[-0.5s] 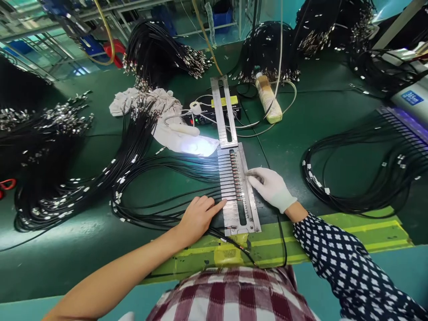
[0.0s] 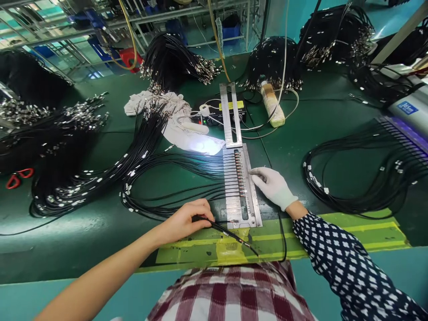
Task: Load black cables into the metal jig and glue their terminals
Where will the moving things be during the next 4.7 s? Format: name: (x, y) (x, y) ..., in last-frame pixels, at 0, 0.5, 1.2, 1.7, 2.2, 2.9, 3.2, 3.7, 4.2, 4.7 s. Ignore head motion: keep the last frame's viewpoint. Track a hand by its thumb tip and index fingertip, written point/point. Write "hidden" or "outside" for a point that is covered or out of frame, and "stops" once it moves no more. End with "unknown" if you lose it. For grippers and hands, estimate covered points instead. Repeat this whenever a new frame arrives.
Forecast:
black cable with metal terminal: (213, 223) (212, 203) (219, 202) stops
black cable with metal terminal: hidden (228, 226) (228, 226) (228, 226) (228, 226) (221, 204) (222, 205) (221, 206) stops
black cable with metal terminal: hidden (219, 220) (219, 220) (219, 220) (219, 220) (219, 220) (219, 220) (219, 220) (221, 217) (225, 208)
left hand: (213, 222)/(214, 224) (199, 204)/(199, 207) (212, 203)/(224, 198) (216, 204)/(227, 200) (216, 211)/(227, 203) (215, 210)/(226, 205) (217, 208)/(229, 204) (213, 213)/(227, 204) (217, 220)/(226, 216) (224, 211)/(236, 209)

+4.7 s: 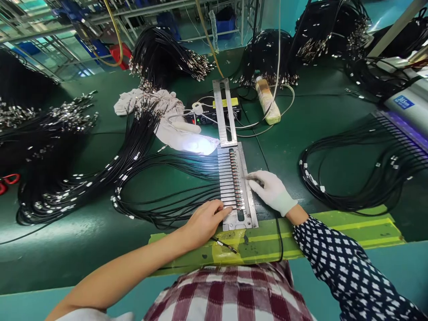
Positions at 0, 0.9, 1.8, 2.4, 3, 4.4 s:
taped yellowish dispenser sleeve: (268, 102) (268, 102) (268, 102) (268, 102) (268, 102) (293, 95)
black cable with metal terminal: (215, 239) (218, 243) (214, 235) (220, 215) (221, 214) hidden
left hand: (219, 213)/(231, 210) (222, 244)/(225, 241) (210, 236)/(213, 237) (216, 217)/(228, 212) (216, 222)/(229, 214) (237, 221)/(241, 211)
right hand: (250, 181)/(245, 178) (250, 182)/(245, 179) (250, 182)/(245, 179) (250, 181)/(245, 179) (250, 181)/(245, 179) (303, 96)/(296, 95)

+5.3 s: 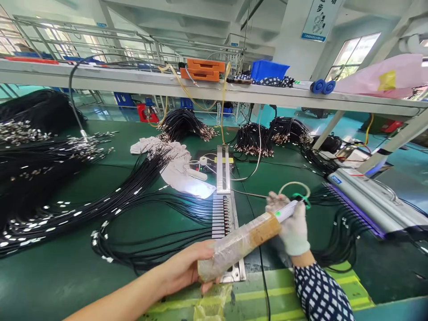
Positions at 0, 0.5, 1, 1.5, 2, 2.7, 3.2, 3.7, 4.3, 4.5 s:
taped yellowish dispenser sleeve: (237, 247) (259, 179) (255, 180) stops
black glue syringe with green cap: (284, 213) (303, 204) (263, 212) (257, 194) (254, 205) stops
left hand: (216, 255)/(230, 252) (259, 197)/(254, 182) (216, 194)/(214, 193) (216, 198)/(213, 198) stops
right hand: (301, 199)/(282, 198) (329, 204)/(305, 194) (269, 202)/(259, 201) (241, 195)/(243, 192) (235, 206)/(236, 200) stops

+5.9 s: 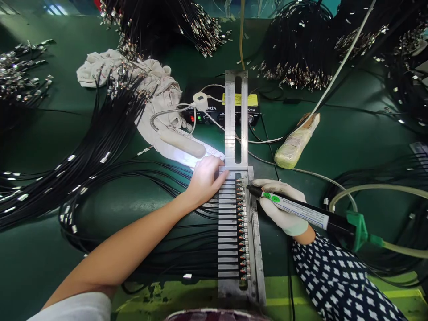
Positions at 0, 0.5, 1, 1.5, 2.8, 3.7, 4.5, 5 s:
black glue syringe with green cap: (303, 212) (303, 213) (303, 212) (302, 210) (302, 219) (302, 216) (304, 227) (305, 230)
right hand: (260, 198)/(263, 191) (258, 198)/(261, 192) (259, 198)/(262, 193) (261, 196)/(263, 191) (263, 203)/(265, 201) (262, 200)/(264, 196) (262, 210)/(263, 205) (262, 212)/(264, 208)

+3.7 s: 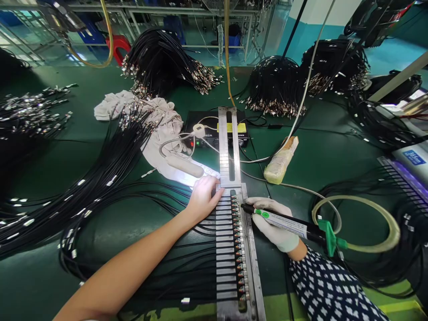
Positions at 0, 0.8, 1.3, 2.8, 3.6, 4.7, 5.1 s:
black glue syringe with green cap: (288, 225) (289, 235) (290, 237) (292, 244) (293, 243) (295, 256) (295, 255)
right hand: (253, 213)/(254, 209) (254, 223)/(254, 218) (254, 224)/(255, 220) (254, 229)/(255, 223) (254, 230)/(256, 224) (255, 238)/(257, 232) (255, 237)/(256, 230)

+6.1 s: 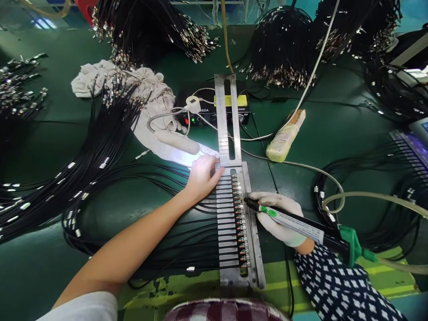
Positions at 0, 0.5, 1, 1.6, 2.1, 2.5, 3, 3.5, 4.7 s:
black glue syringe with green cap: (299, 227) (303, 237) (302, 237) (303, 236) (302, 235) (306, 249) (306, 247) (305, 245) (308, 256)
right hand: (256, 211)/(258, 206) (259, 221)/(260, 215) (258, 220)/(260, 214) (259, 220)/(261, 214) (259, 219)/(260, 212) (260, 229)/(261, 221) (260, 228)/(260, 222) (258, 225)/(260, 219) (262, 235)/(262, 228)

